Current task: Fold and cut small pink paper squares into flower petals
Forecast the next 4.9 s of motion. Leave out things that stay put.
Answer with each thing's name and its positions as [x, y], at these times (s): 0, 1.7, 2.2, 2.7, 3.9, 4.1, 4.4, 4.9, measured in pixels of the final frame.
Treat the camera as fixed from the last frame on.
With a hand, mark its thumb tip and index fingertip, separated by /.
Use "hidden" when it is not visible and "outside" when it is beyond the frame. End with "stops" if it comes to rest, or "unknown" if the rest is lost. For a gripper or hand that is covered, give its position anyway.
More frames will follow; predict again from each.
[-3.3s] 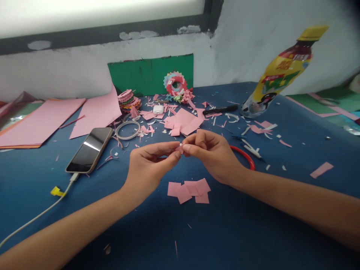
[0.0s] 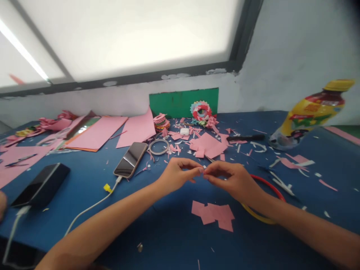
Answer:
small folded pink paper petal: [204, 171] [202, 184] [202, 175] hidden hidden hidden [202, 192] [202, 187]
left hand: [207, 170]/[206, 172] [203, 182]/[205, 181] unknown
right hand: [205, 176]/[205, 175] [202, 185]/[202, 192] [201, 180]/[204, 183] [208, 198]/[213, 201] [208, 204]/[207, 202] [207, 197]/[207, 199] [205, 195]/[204, 193] [206, 190]/[201, 186]

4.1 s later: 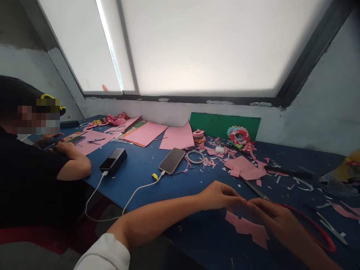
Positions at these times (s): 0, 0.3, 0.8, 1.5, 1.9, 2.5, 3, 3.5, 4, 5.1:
small folded pink paper petal: hidden [242, 200] [242, 196] [241, 199] [240, 198] [243, 204] [242, 199] [248, 192] [232, 177] [225, 172]
small pink paper square: [242, 226] [242, 226] [242, 226] [242, 226] [242, 226] [242, 226] [242, 226] [238, 214] [222, 176] [227, 192]
left hand: [248, 202]/[246, 205] [248, 201]/[245, 203] [247, 197]/[244, 202] [242, 200]/[243, 203] [243, 199]/[241, 204] [243, 203]/[241, 204] [242, 200]/[238, 206] [238, 212]/[241, 217] [223, 175]/[222, 177] [223, 189]/[230, 195]
right hand: [247, 205]/[244, 209] [246, 202]/[242, 203] [247, 199]/[240, 196] [244, 202]/[239, 201] [245, 201]/[239, 201] [244, 203]/[243, 209] [243, 200]/[241, 205] [249, 191]/[247, 195] [233, 178]/[232, 182] [234, 194]/[227, 193]

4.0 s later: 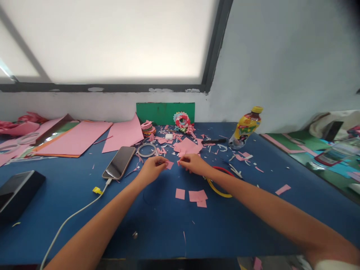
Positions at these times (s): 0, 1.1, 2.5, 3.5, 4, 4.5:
small pink paper square: [169, 165] [176, 177] [177, 177] [178, 175] [177, 175] [178, 168]
left hand: [170, 164]/[170, 165] [172, 176]/[178, 179] [172, 180]/[176, 180] [178, 176]/[176, 176] [175, 174]/[176, 175] [178, 168]/[177, 172]
right hand: [179, 163]/[180, 166] [182, 177]/[177, 178] [184, 177]/[177, 176] [181, 174]/[180, 175] stops

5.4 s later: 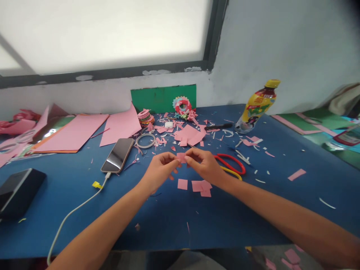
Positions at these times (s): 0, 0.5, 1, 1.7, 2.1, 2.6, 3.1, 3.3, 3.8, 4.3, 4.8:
small pink paper square: [181, 157] [179, 166] stops
left hand: [182, 159]/[179, 163] [177, 164]/[176, 166] [175, 166]/[174, 168] [176, 167]/[177, 170] [177, 167]/[178, 169] [176, 169]/[178, 171] [176, 169]/[178, 171] [176, 170]/[179, 169] [177, 170]/[178, 171] [176, 172]/[180, 168] [176, 170]/[174, 174]
right hand: [185, 158]/[184, 162] [182, 164]/[184, 167] [182, 165]/[182, 165] [183, 167]/[179, 168] [182, 167]/[179, 169] [182, 167]/[180, 170] [183, 167]/[179, 170] [183, 167]/[180, 170] [183, 168]/[180, 170] [183, 169]/[180, 170] [184, 170]/[184, 174]

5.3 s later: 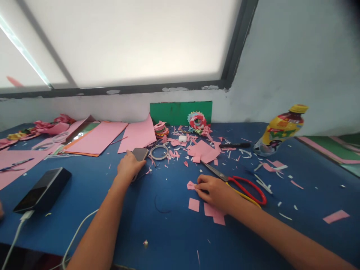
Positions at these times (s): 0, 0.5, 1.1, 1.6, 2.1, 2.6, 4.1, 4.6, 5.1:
left hand: [144, 161]/[128, 151] [190, 181]/[190, 181] [188, 183]/[191, 184] [188, 184]/[191, 184] [193, 190]/[192, 191] [190, 188]/[191, 190] stops
right hand: [197, 188]/[195, 194] [194, 186]/[196, 191] [193, 183]/[193, 186] [193, 186]/[190, 188] [196, 190]/[192, 188] stops

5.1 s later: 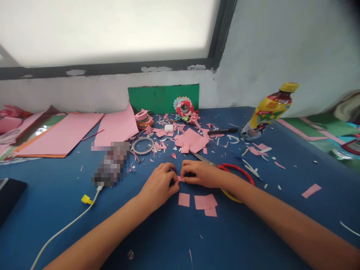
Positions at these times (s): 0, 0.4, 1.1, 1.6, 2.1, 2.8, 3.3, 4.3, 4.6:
white charging cable with yellow tag: [60, 232] [60, 232] [60, 232] [60, 232] hidden hidden hidden [19, 226] [19, 226]
left hand: [177, 182]/[178, 184] [177, 183]/[180, 183] [180, 184]/[182, 182] [162, 184]/[160, 183] [103, 186]/[102, 189] unknown

